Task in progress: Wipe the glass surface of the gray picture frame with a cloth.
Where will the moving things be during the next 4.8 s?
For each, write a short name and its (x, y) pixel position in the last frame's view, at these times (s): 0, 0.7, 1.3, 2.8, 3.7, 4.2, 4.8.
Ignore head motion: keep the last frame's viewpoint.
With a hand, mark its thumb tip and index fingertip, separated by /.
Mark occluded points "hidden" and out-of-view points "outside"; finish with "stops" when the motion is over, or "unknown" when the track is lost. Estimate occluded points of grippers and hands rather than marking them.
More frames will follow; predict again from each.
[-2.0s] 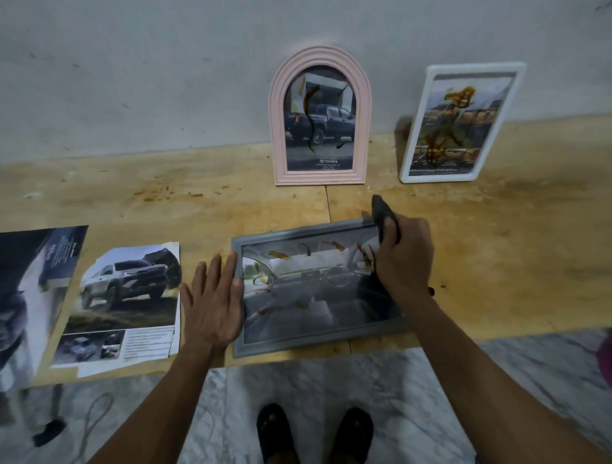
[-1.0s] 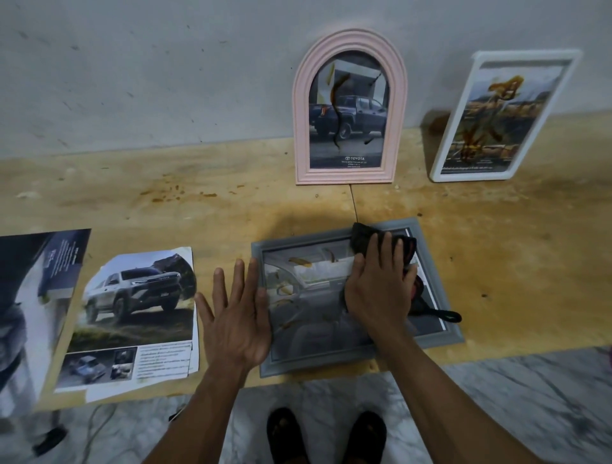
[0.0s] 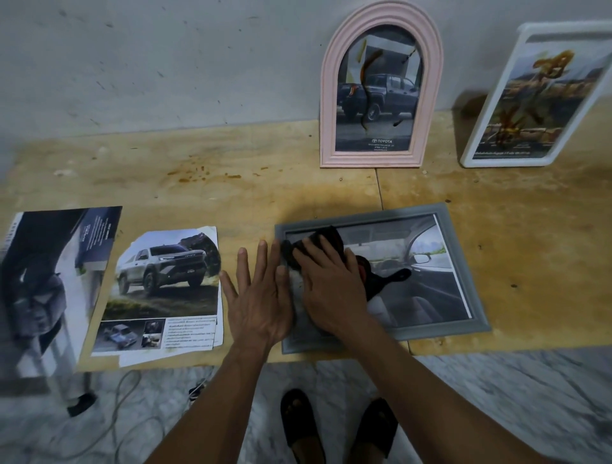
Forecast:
black and red cloth: (337, 262) (355, 299) (418, 299) (332, 257) (399, 307) (438, 253) (358, 279)
left hand: (278, 266)/(270, 238) (282, 265)/(273, 238) (285, 267)/(275, 239) (282, 267)/(274, 239) (296, 268)/(277, 239) stops
right hand: (304, 272)/(295, 245) (328, 337)/(313, 329) (418, 324)/(402, 316) (308, 261)/(314, 232) (397, 327)/(376, 323) (436, 271)/(427, 247) (344, 294)/(338, 262)

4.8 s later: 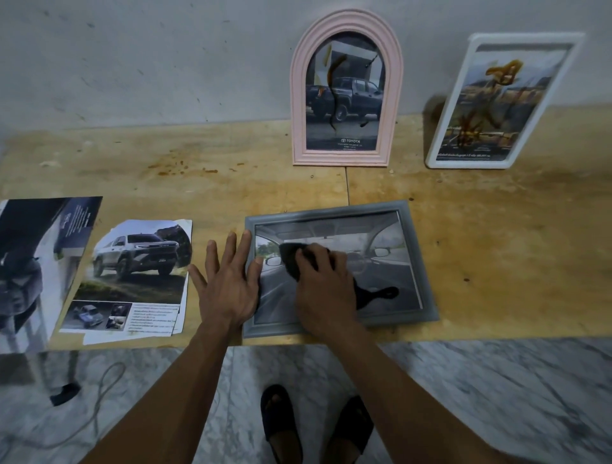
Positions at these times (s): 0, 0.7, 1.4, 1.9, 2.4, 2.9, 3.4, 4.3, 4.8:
black and red cloth: (320, 270) (441, 234) (481, 262) stops
gray picture frame: (335, 268) (335, 268) (335, 268) (333, 269) (328, 259) (286, 203) (175, 101) (177, 90) (181, 92)
left hand: (257, 256)/(244, 231) (259, 256)/(246, 230) (240, 254)/(240, 262) (245, 261)/(245, 265) (234, 264)/(237, 251) (155, 231)/(150, 201) (64, 130)/(60, 111) (102, 111)/(103, 96) (108, 114)/(109, 100)
right hand: (303, 283)/(301, 254) (454, 250)/(454, 245) (430, 255)/(435, 243) (412, 258)/(414, 257) (417, 255)/(423, 245) (419, 194)/(426, 174) (293, 94)/(294, 74) (258, 94)/(263, 84) (259, 94)/(268, 86)

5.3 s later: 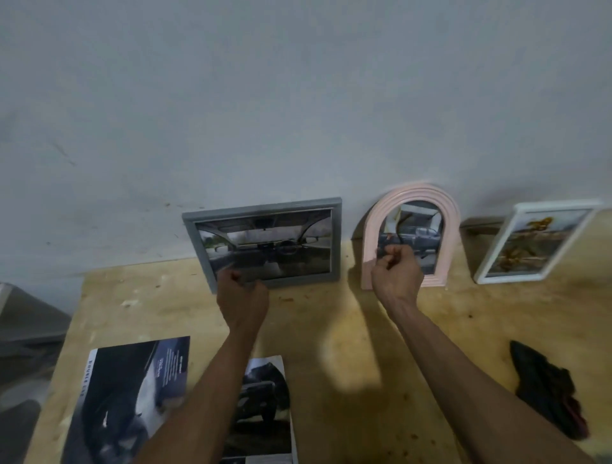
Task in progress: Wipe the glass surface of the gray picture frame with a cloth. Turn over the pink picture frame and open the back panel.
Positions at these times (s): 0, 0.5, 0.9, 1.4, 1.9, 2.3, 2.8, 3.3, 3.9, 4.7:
pink arched picture frame: (411, 237) (410, 237) (406, 240) (436, 283) (455, 414) (445, 414) (427, 401) stops
brown arched back panel: hidden hidden hidden hidden (465, 405) (447, 416) (430, 403) (429, 401) (428, 402) (422, 401)
dark pickup picture with white back: (411, 238) (410, 239) (407, 241) (440, 285) hidden hidden hidden hidden hidden hidden
left hand: (256, 287)/(247, 279) (382, 257)/(355, 239) (379, 254)/(365, 244) (384, 300)/(383, 293) (401, 387)/(390, 392) (377, 433)/(378, 431) (370, 410)/(362, 400) (383, 413)/(366, 407) (379, 417)/(362, 417) (411, 393)/(350, 417)
right hand: (386, 261)/(383, 252) (458, 255)/(463, 239) (444, 250)/(440, 250) (499, 286)/(488, 269) outside/(509, 442) (525, 428)/(519, 404) (493, 407)/(487, 402) (477, 411)/(482, 377) stops

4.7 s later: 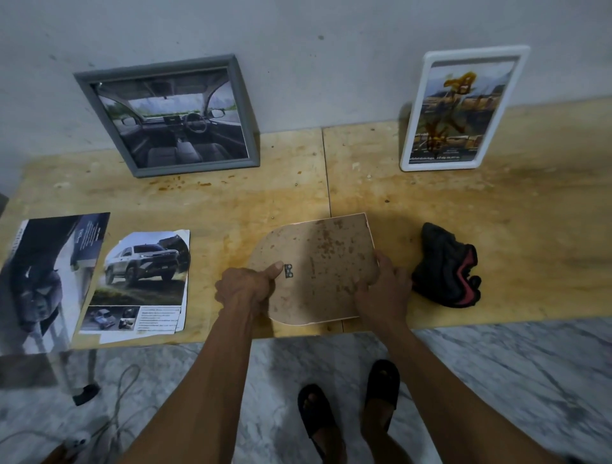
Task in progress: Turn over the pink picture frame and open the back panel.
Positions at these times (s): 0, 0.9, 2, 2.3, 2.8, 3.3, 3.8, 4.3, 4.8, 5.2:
brown arched back panel: (314, 270) (295, 271) (262, 277) (252, 285) (299, 224) (328, 180) (325, 182) (328, 178) stops
left hand: (292, 252)/(246, 285) (257, 265)/(239, 287) (211, 273)/(210, 274) (187, 272)/(188, 275) (240, 211)/(224, 217) (291, 177)/(273, 170) (281, 182)/(278, 179) (264, 210)/(251, 210) (280, 286)/(264, 294) (283, 284)/(263, 286)
right hand: (361, 277)/(379, 250) (368, 271)/(374, 253) (359, 266)/(372, 254) (322, 248)/(351, 228) (359, 201)/(374, 189) (377, 170)/(376, 161) (364, 178)/(371, 167) (355, 208)/(365, 195) (348, 282)/(368, 271) (355, 275)/(367, 277)

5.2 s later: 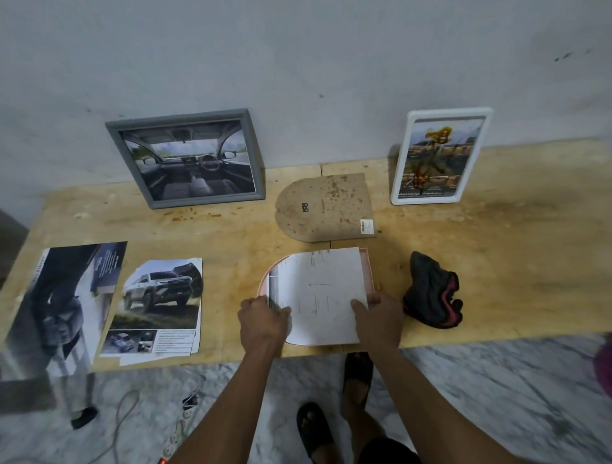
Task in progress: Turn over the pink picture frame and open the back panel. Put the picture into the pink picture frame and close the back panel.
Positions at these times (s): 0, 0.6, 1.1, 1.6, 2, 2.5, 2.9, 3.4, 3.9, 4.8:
dark pickup picture with white back: (318, 297) (321, 285) (279, 279) (192, 336) (116, 318) (53, 305) (68, 308) (61, 311) stops
white pickup picture: (155, 306) (155, 306) (155, 306) (155, 306) (155, 306) (155, 306) (155, 306) (155, 306) (155, 308) (282, 261)
left hand: (289, 308)/(270, 309) (283, 291)/(274, 307) (253, 294)/(233, 283) (143, 327)/(129, 321) (67, 345)/(51, 346) (14, 312)/outside (33, 321)/(4, 312) (106, 298)/(103, 304) (127, 307)/(120, 309) (270, 284)/(266, 279)
right hand: (354, 300)/(364, 301) (365, 284)/(362, 283) (318, 288)/(327, 282) (216, 310)/(224, 295) (153, 304)/(154, 299) (80, 302)/(87, 299) (95, 299)/(95, 294) (160, 304)/(193, 293) (183, 318)/(191, 308) (310, 285)/(319, 276)

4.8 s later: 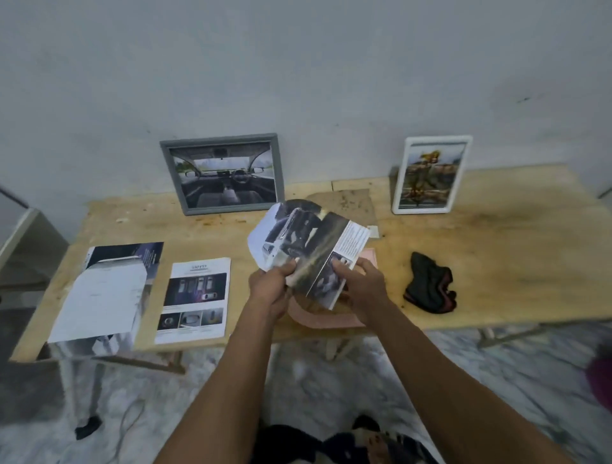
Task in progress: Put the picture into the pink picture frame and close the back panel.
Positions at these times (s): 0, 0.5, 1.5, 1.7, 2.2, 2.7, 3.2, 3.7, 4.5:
brown arched back panel: (346, 210) (346, 210) (346, 210) (346, 210) (346, 210) (346, 210) (336, 221) (332, 215) (350, 294)
white pickup picture: (308, 249) (349, 280) (337, 277) (336, 277) (337, 275) (338, 259) stops
left hand: (298, 268)/(293, 266) (312, 280)/(302, 279) (311, 289)/(288, 280) (312, 291)/(288, 277) (315, 291)/(288, 278) (313, 249)/(285, 250) (318, 218)/(297, 222) (310, 212)/(296, 210) (317, 302)/(300, 291)
right hand: (331, 267)/(338, 261) (382, 288)/(380, 279) (368, 284)/(375, 278) (366, 285)/(374, 278) (369, 286)/(377, 276) (377, 249)/(385, 247) (373, 224)/(382, 215) (371, 210)/(374, 211) (378, 297)/(395, 297)

